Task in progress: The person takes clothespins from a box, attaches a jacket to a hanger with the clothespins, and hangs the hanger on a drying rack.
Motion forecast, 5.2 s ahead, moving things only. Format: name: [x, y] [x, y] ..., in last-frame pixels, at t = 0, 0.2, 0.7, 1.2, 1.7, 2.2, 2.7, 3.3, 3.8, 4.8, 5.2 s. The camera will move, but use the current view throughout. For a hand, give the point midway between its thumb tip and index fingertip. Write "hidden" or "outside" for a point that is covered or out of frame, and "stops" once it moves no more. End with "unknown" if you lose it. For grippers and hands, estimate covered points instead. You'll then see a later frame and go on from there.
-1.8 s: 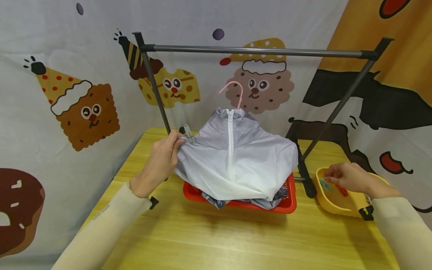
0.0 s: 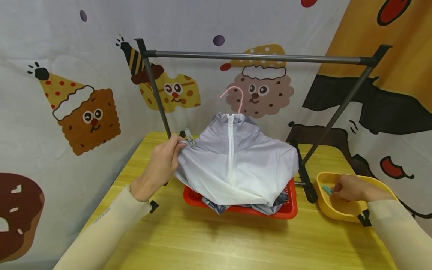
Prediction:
light blue clothespin: [328, 190] [329, 190] [331, 189] [332, 184] [332, 176] [326, 166] [318, 155] [313, 151] [309, 147] [302, 141] [297, 139]
right hand: [335, 196] [337, 196] [340, 195] [342, 189] [342, 180] [333, 169] [327, 161] [321, 154] [318, 151] [311, 143] [306, 141]

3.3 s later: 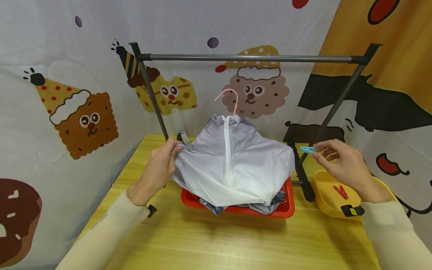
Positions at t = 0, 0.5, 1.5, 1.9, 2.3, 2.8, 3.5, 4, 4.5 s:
light blue clothespin: [309, 150] [304, 146] [297, 140] [292, 138] [289, 136] [284, 135] [282, 135] [281, 137] [279, 139]
right hand: [317, 153] [313, 149] [306, 142] [301, 140] [297, 137] [293, 136] [292, 134] stops

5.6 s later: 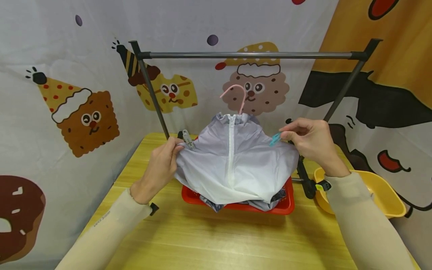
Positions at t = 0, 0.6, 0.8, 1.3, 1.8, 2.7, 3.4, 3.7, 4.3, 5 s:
right hand: [283, 133] [281, 132] [280, 132] [279, 132] [278, 132] [281, 135] [281, 149] [282, 153] stops

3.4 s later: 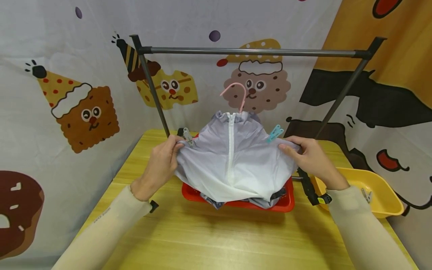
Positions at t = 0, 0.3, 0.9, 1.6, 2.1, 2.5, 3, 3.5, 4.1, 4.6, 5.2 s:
lavender and white jacket on pink hanger: [234, 158] [234, 159] [234, 159] [235, 158] [236, 157] [238, 154] [242, 148] [246, 145] [248, 144] stops
light blue clothespin: [275, 133] [275, 133] [275, 133] [275, 133] [281, 135] [284, 132] [292, 128] [296, 127] [301, 125] stops
left hand: [184, 145] [185, 144] [185, 144] [186, 145] [183, 143] [179, 138] [177, 139] [178, 148] [185, 165] stops
right hand: [282, 147] [283, 151] [286, 151] [287, 151] [289, 148] [293, 146] [298, 143] [302, 142] [307, 140] stops

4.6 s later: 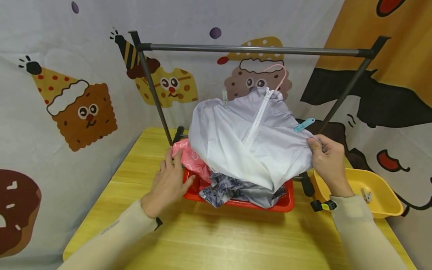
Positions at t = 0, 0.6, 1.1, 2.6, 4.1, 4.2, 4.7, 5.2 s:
lavender and white jacket on pink hanger: [250, 143] [251, 144] [252, 143] [257, 137] [260, 136] stops
light blue clothespin: [304, 124] [306, 125] [309, 125] [320, 121] [321, 118] stops
red plastic basket with clothes: [238, 186] [234, 186] [229, 185] [197, 168] [179, 165] stops
left hand: [187, 163] [185, 162] [180, 160] [151, 155] [131, 162] [132, 161] [150, 156] [215, 175]
right hand: [310, 139] [310, 140] [313, 140] [321, 136] stops

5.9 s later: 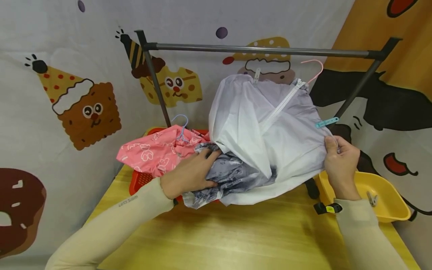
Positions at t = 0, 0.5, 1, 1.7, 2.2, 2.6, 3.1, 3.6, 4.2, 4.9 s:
lavender and white jacket on pink hanger: [266, 139] [265, 139] [268, 138] [268, 139] [270, 135] [271, 134] [286, 131] [293, 130] [296, 135] [299, 139]
light blue clothespin: [327, 122] [326, 122] [331, 122] [328, 123] [329, 123] [330, 125] [342, 125] [340, 126] [340, 128] [345, 127]
left hand: [220, 169] [216, 166] [217, 166] [242, 186] [239, 176] [238, 170] [251, 143] [271, 126] [285, 141] [279, 151]
right hand: [328, 138] [329, 138] [332, 138] [330, 138] [331, 138] [333, 140] [344, 142] [346, 143] [347, 144] [352, 143]

